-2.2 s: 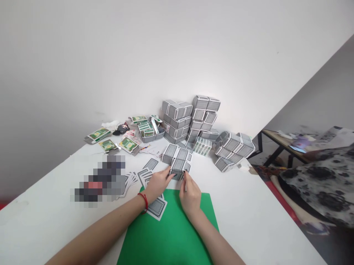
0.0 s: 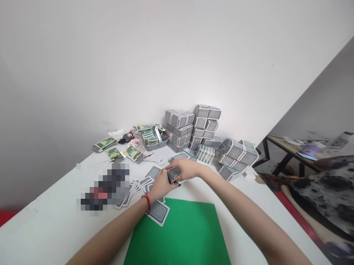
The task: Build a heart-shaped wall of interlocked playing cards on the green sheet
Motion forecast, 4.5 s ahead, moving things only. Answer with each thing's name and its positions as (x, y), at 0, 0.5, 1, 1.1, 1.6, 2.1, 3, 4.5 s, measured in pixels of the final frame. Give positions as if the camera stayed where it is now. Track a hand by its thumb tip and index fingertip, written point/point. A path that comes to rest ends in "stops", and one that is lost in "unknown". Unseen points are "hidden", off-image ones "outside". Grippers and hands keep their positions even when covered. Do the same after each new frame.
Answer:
right hand: (177, 181)/(166, 171) (176, 180)/(168, 174) (176, 179)/(169, 173) (177, 179)/(169, 173) (175, 179)/(168, 170) (176, 179)/(173, 178) unknown

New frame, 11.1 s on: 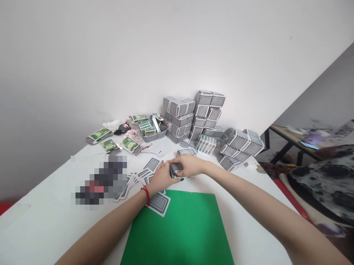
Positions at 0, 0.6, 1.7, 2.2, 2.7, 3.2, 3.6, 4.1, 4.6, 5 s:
left hand: (179, 180)/(174, 167) (173, 176)/(175, 168) (177, 178)/(171, 168) (174, 177)/(171, 169) (174, 177)/(172, 168) (173, 177)/(171, 169) (172, 175)/(170, 170) (172, 177)/(171, 170) (171, 177)/(171, 170) (176, 177)/(171, 168)
right hand: (178, 177)/(170, 168) (172, 182)/(169, 162) (178, 174)/(171, 172) (177, 184)/(172, 182) (177, 180)/(173, 183) (176, 176)/(173, 181) (174, 177)/(176, 182) (175, 177)/(175, 177) (172, 175)/(173, 177) (183, 172)/(181, 172)

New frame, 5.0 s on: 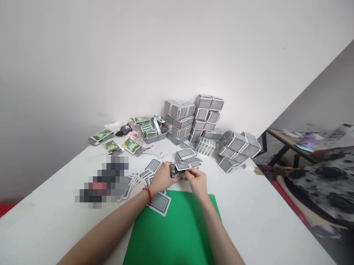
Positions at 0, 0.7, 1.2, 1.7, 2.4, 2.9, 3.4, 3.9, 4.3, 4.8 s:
right hand: (185, 172)/(183, 173) (180, 174)/(178, 172) (178, 175)/(171, 171) (169, 171)/(166, 159) (177, 170)/(171, 167) (174, 165)/(178, 167) (175, 178)/(171, 171) (174, 177)/(170, 175) (175, 180)/(166, 171) (170, 179)/(167, 167)

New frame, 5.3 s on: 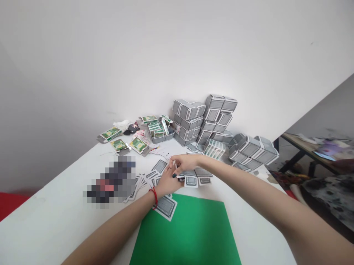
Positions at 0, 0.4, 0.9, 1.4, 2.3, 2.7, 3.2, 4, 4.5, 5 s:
right hand: (175, 179)/(171, 169) (179, 176)/(170, 164) (179, 181)/(178, 170) (178, 179)/(179, 172) (180, 174)/(180, 170) (181, 173)/(181, 169) (181, 171)/(182, 167) (178, 170)/(181, 167) stops

